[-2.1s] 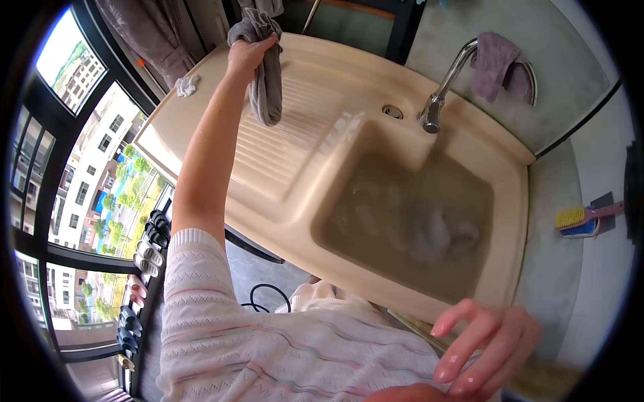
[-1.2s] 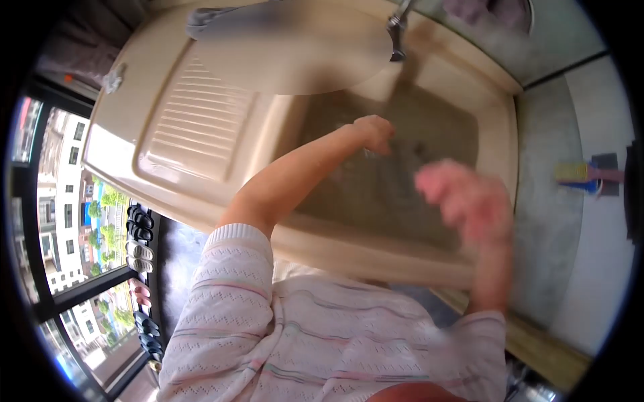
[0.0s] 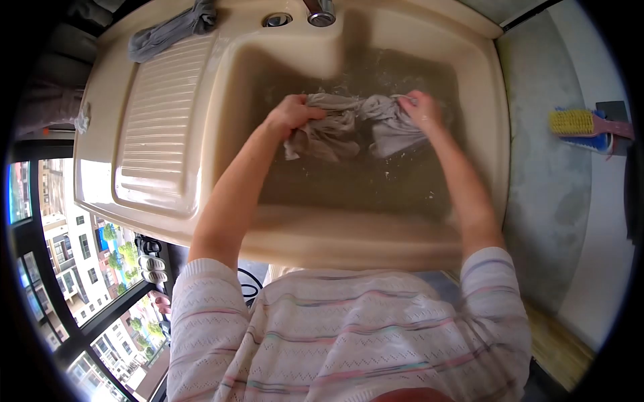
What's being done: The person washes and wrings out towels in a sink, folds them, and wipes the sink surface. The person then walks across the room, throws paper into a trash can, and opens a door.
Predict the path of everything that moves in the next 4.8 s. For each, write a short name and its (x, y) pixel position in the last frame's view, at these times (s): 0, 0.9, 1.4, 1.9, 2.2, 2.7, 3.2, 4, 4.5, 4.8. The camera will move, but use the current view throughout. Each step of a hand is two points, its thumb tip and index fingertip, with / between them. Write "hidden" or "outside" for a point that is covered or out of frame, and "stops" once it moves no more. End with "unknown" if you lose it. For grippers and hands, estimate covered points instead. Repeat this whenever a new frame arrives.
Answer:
off-white towel: (357, 123) (323, 112) (357, 136) (344, 165) (335, 181) (344, 103) (363, 117) (382, 127) (353, 124) (363, 126)
left hand: (323, 111)/(321, 107) (343, 112)/(343, 106) (309, 120)/(305, 110) (327, 104)/(365, 116) (335, 106)/(355, 113) (324, 90)/(342, 83) (361, 108)/(379, 106) (371, 153)/(370, 111) (343, 108)/(339, 90) (400, 166)/(404, 149)
right hand: (397, 101)/(405, 97) (328, 120)/(327, 103) (398, 155)/(400, 143) (360, 193)/(331, 163) (356, 230)/(321, 206) (357, 98)/(335, 88) (365, 65)/(357, 70) (380, 111)/(382, 101) (373, 102)/(375, 106) (366, 132)/(354, 123)

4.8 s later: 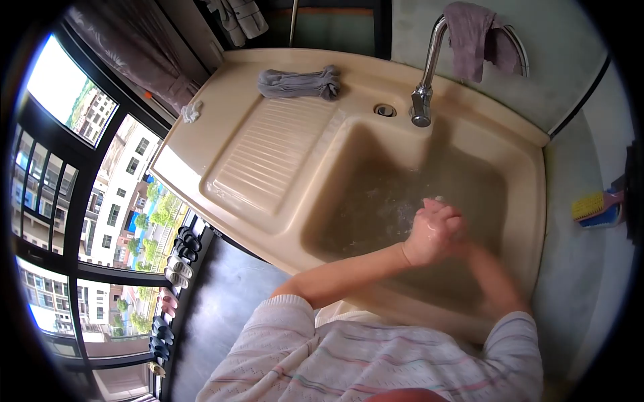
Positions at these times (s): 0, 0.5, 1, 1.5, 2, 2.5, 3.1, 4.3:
dark gray towel: (299, 83) (299, 83) (299, 83) (299, 83) (299, 83) (286, 97) (320, 92) (248, 181)
off-white towel: (435, 204) (429, 232) (422, 241) (429, 192) (251, 166) (243, 161) (234, 150) (234, 150)
left hand: (454, 237)/(459, 223) (456, 261)/(455, 257) (454, 261)/(453, 256) (411, 184)/(406, 171) (246, 137)/(235, 125) (242, 147)/(230, 128) (265, 129)/(272, 111) (191, 194)/(194, 189)
right hand: (434, 211)/(428, 204) (410, 228)/(420, 224) (401, 240)/(411, 234) (448, 182)/(441, 180) (318, 110)/(316, 105) (270, 86)/(273, 90) (276, 73)/(273, 57) (320, 193)/(320, 171)

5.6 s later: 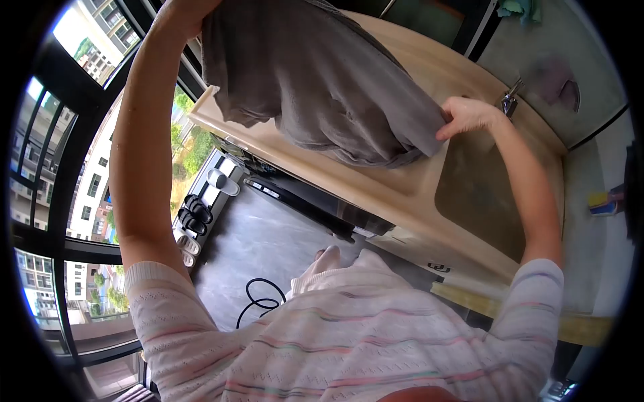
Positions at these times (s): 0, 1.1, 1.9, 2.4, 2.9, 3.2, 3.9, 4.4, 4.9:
dark gray towel: (317, 85) outside (342, 42) (341, 39) (338, 39) outside (372, 24) (377, 27) (360, 14)
left hand: outside outside (276, 17)/(284, 6) (274, 42)/(278, 39) outside outside (304, 14)/(310, 15) (304, 17)/(309, 14) (342, 80)/(346, 81)
right hand: (442, 139)/(439, 130) (484, 0)/outside (433, 49)/(436, 41) (420, 73)/(419, 67) (452, 35)/(451, 39) (473, 10)/(473, 11) (443, 55)/(442, 54) (452, 72)/(456, 66) (363, 97)/(366, 96)

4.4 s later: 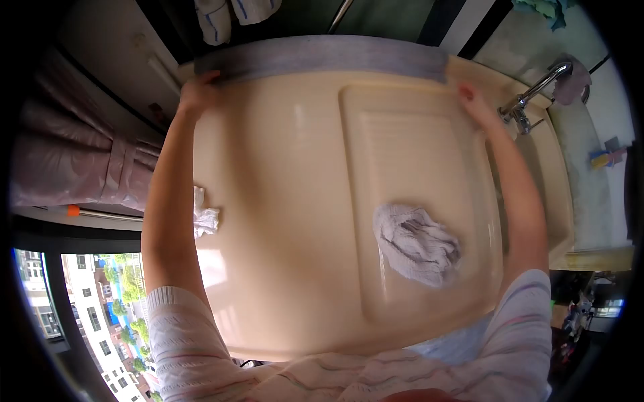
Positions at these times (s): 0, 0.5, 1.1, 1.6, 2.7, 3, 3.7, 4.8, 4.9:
off-white towel: (417, 244) (423, 245) (456, 271) (452, 243) (477, 379) (436, 282) (398, 239) (535, 248) (537, 266)
left hand: (215, 87)/(219, 75) (404, 242)/(384, 215) (394, 298)/(411, 272) (372, 269)/(395, 252) unknown
right hand: (460, 96)/(458, 83) (429, 241)/(421, 226) (544, 244)/(548, 233) (573, 147)/(578, 122) unknown

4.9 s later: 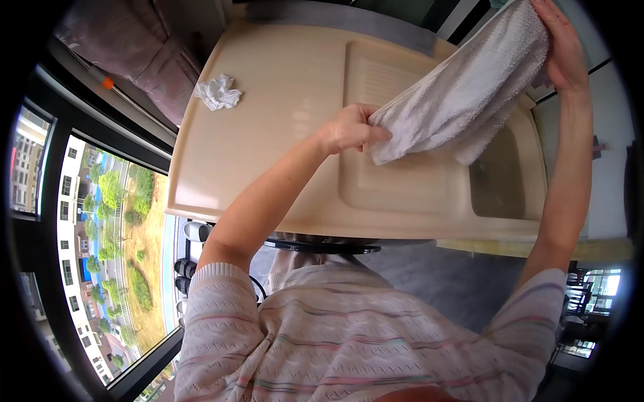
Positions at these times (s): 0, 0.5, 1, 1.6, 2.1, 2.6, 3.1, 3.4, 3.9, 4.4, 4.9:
off-white towel: (463, 90) (466, 103) (392, 47) (355, 104) (347, 96) (371, 48) (382, 27) (383, 28) (391, 31) stops
left hand: (388, 136)/(389, 127) (403, 145)/(397, 140) outside (270, 79)/(275, 67) (273, 111)/(283, 101) outside (334, 29)/(338, 27) (334, 31)/(337, 26) (333, 33)/(338, 23) (350, 39)/(351, 32) (346, 35)/(342, 24)
right hand: outside (548, 10)/(540, 4) (539, 22)/(531, 11) (457, 96)/(449, 96) (418, 131)/(417, 119) (458, 36)/(456, 40) (442, 49)/(442, 49) (442, 47)/(443, 49) (451, 40)/(450, 45) (434, 55)/(435, 51) (442, 92)/(440, 85)

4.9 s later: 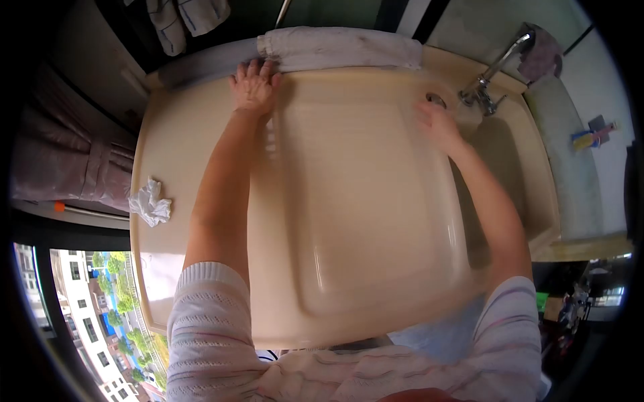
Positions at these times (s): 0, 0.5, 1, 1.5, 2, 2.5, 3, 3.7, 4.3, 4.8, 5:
left hand: (276, 76)/(270, 61) (285, 122)/(280, 101) (250, 249)/(245, 227) (396, 226)/(397, 220) (424, 137)/(423, 131) (512, 237)/(497, 232) (472, 181)/(459, 165) (418, 134)/(414, 126) (420, 132)/(417, 126) (419, 140)/(421, 130) (423, 145)/(422, 134)
right hand: (419, 119)/(416, 108) (490, 255)/(491, 252) (487, 255)/(485, 254) (490, 260)/(487, 262) (490, 266)/(488, 267) (530, 229)/(529, 226) stops

